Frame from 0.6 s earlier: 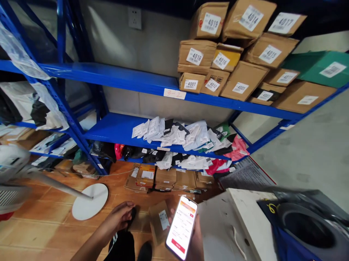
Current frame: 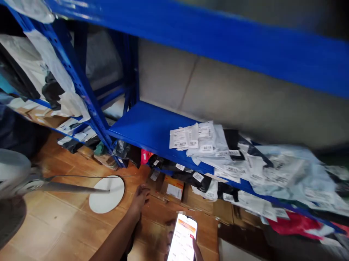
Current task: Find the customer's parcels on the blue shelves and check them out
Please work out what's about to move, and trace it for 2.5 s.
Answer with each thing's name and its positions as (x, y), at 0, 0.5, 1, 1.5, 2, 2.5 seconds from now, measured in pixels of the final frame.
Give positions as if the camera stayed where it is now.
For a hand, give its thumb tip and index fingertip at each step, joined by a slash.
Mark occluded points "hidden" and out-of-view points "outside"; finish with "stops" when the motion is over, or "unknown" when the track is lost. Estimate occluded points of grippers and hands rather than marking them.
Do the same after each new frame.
smartphone with lit screen: (186, 259) (150, 191) (148, 160) (150, 167) (155, 175) (151, 175)
pink-red plastic parcel: (146, 157) (146, 157) (142, 157) (138, 156) (140, 158) (140, 159)
left hand: (147, 190)/(146, 186) (134, 169)/(134, 166) (139, 160)/(140, 152) (134, 154)/(126, 143) (134, 150)/(130, 143) (138, 153)/(126, 146)

